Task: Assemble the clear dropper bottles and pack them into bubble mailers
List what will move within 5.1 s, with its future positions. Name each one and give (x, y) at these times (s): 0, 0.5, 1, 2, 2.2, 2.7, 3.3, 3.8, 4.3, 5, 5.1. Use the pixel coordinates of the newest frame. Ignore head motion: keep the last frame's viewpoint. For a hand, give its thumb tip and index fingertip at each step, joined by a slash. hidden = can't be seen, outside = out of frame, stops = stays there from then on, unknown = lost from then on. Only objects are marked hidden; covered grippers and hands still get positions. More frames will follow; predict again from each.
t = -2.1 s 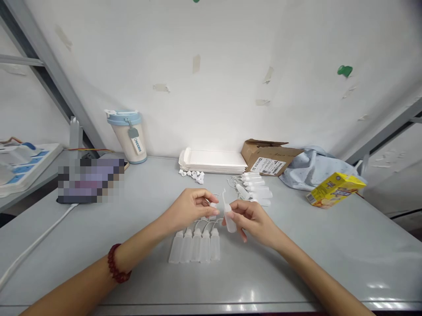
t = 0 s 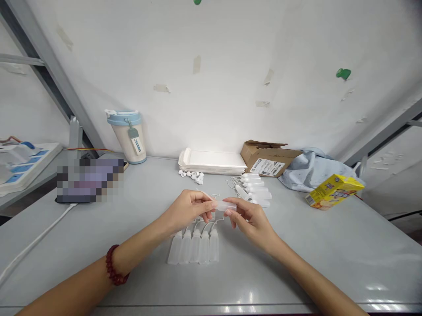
clear dropper bottle: (225, 206) (225, 205) (226, 207) (225, 207) (224, 210) (225, 210) (226, 212) (241, 183) (242, 184) hidden hidden
small white bottle cap: (214, 205) (215, 204) (216, 206) (214, 207) (214, 208) (216, 209) (218, 214) (235, 180) hidden hidden hidden
left hand: (218, 203)/(218, 208) (219, 200)/(218, 212) (218, 204)/(212, 221) (218, 198)/(213, 221) (218, 200)/(213, 224) (221, 205)/(218, 226) (219, 217)/(206, 230) (201, 188)/(206, 186) (201, 187)/(206, 187) (200, 184)/(200, 196) (199, 182)/(200, 192)
right hand: (227, 211)/(223, 204) (229, 207)/(222, 207) (231, 206)/(224, 209) (228, 210)/(222, 205) (228, 214)/(221, 209) (231, 210)/(222, 214) (230, 204)/(231, 220) (245, 187)/(241, 181) (246, 188)/(240, 186) (219, 243)/(214, 245) (218, 251)/(213, 252)

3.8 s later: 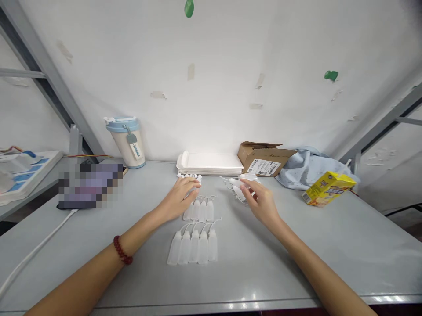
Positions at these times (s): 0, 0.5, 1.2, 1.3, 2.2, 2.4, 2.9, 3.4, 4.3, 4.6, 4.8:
clear dropper bottle: (213, 247) (213, 247) (212, 247) (213, 247) (222, 212) (219, 209) (221, 220) (223, 218) (227, 215) (228, 216) (225, 213)
small white bottle cap: hidden hidden hidden hidden (199, 190) (208, 201) (214, 212) stops
left hand: (198, 190)/(204, 188) (199, 188)/(204, 189) (198, 185)/(199, 198) (196, 184)/(198, 194) (202, 192)/(200, 187) (211, 200)/(214, 200) (216, 210)/(217, 213) (217, 215)/(218, 208) (220, 212)/(222, 212) (221, 212)/(221, 222) (219, 210)/(216, 224)
right hand: (242, 187)/(238, 181) (243, 188)/(238, 186) (217, 242)/(212, 244) (217, 250)/(212, 251) (222, 226)/(219, 230) (222, 230)/(220, 233) (235, 235)/(236, 236) (227, 220)/(232, 221) (230, 211)/(233, 212) (231, 209)/(233, 212) (228, 211)/(229, 211)

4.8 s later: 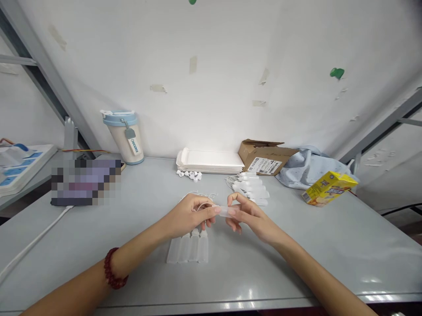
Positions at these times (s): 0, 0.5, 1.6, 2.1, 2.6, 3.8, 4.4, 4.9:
clear dropper bottle: (226, 212) (225, 207) (225, 206) (226, 207) (227, 210) (244, 177) (244, 180) hidden
small white bottle cap: (217, 208) (214, 206) (217, 207) (217, 208) (218, 212) (239, 172) hidden hidden
left hand: (221, 208)/(216, 223) (217, 211)/(218, 218) (217, 210)/(220, 216) (220, 205)/(216, 223) (223, 211)/(219, 226) (196, 185)/(202, 180) (195, 180)/(199, 185) (194, 186)/(197, 189)
right hand: (229, 210)/(230, 209) (227, 207)/(222, 208) (232, 200)/(229, 209) (231, 205)/(225, 203) (231, 208)/(226, 213) (249, 181)/(245, 172) (246, 183)/(242, 178) (218, 214)/(209, 208)

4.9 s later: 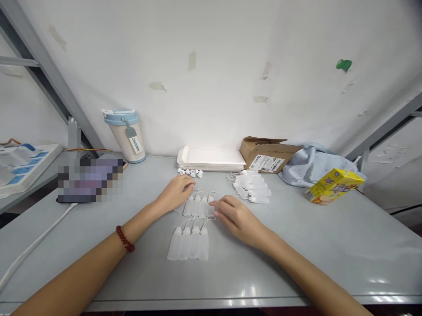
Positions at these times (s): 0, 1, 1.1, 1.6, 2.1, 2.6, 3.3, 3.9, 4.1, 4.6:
clear dropper bottle: (210, 207) (226, 194) (227, 195) (218, 208) (223, 218) (225, 214) (222, 216) (224, 212) stops
small white bottle cap: hidden (198, 184) (204, 188) (211, 199) (216, 211) (217, 207) stops
left hand: (194, 184)/(198, 187) (202, 184)/(201, 181) (207, 189)/(206, 185) (213, 199)/(214, 197) (217, 210)/(215, 214) (218, 207)/(215, 205) (220, 206)/(214, 209) (221, 207)/(215, 216) (221, 209)/(216, 219) (219, 202)/(213, 218)
right hand: (219, 212)/(209, 206) (227, 206)/(222, 206) (227, 208)/(223, 208) (224, 219)/(226, 221) (225, 223)/(232, 221) (227, 214)/(232, 213) (223, 217)/(231, 217) (227, 211)/(234, 211) (227, 210)/(234, 210) (225, 211)/(231, 208)

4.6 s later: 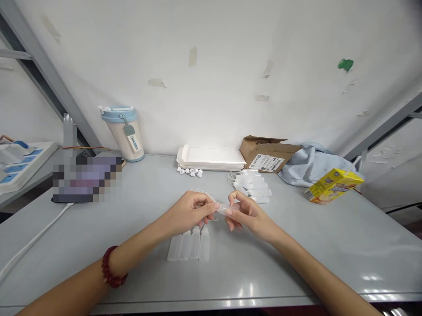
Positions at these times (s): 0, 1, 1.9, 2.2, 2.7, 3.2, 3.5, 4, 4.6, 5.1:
clear dropper bottle: (225, 209) (225, 206) (226, 207) (227, 197) (247, 172) (245, 174) hidden hidden hidden hidden
clear dropper bottle: (204, 245) (204, 245) (204, 245) (204, 245) (204, 245) (204, 245) (204, 245) (209, 248) (219, 211) (220, 210)
small white bottle cap: (217, 206) (215, 205) (218, 208) (219, 198) (240, 169) hidden hidden hidden hidden hidden
small white bottle cap: hidden hidden hidden hidden hidden hidden (181, 177) (182, 179) (198, 188) (212, 201)
left hand: (220, 202)/(213, 219) (219, 200)/(212, 222) (217, 213)/(220, 215) (210, 198)/(211, 200) (177, 175)/(185, 170) (181, 177)/(185, 173) (182, 178)/(185, 177) (187, 181)/(182, 184) (206, 191)/(200, 188) (215, 204)/(219, 201)
right hand: (226, 211)/(232, 208) (228, 205)/(227, 206) (229, 199)/(236, 210) (230, 196)/(229, 197) (250, 175)/(247, 166) (247, 178)/(243, 169) (238, 186)/(233, 180) (211, 250)/(201, 249) (220, 221)/(215, 218) (224, 222)/(218, 220)

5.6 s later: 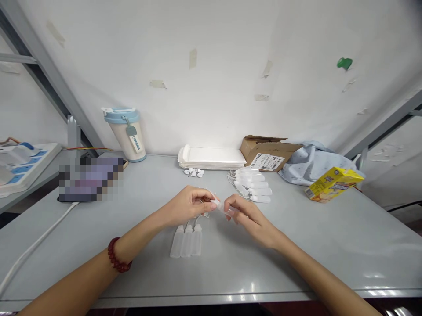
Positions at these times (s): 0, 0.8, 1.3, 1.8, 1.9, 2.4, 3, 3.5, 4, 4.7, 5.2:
clear dropper bottle: (225, 209) (227, 209) (226, 203) (223, 201) (223, 201) (224, 201) (225, 201) (227, 200) (227, 201) (244, 180) (249, 176)
small white bottle cap: (216, 203) (217, 203) (215, 201) (214, 198) (214, 198) (214, 198) (217, 201) (217, 200) (219, 202) (237, 178) (242, 174)
left hand: (218, 205)/(220, 209) (220, 206)/(221, 208) (218, 197)/(211, 212) (216, 201)/(217, 206) (216, 201)/(218, 205) (216, 193)/(210, 213) (219, 203)/(219, 211) (220, 198)/(214, 217) (219, 206)/(222, 208) (189, 176)/(192, 177) (182, 177)/(191, 173)
right hand: (231, 211)/(226, 215) (230, 204)/(230, 207) (225, 208)/(226, 201) (228, 198)/(227, 207) (229, 196)/(228, 208) (225, 206)/(224, 201) (233, 196)/(230, 210) (231, 202)/(225, 197) (234, 198)/(226, 202) (244, 183)/(242, 178) (248, 179)/(247, 174)

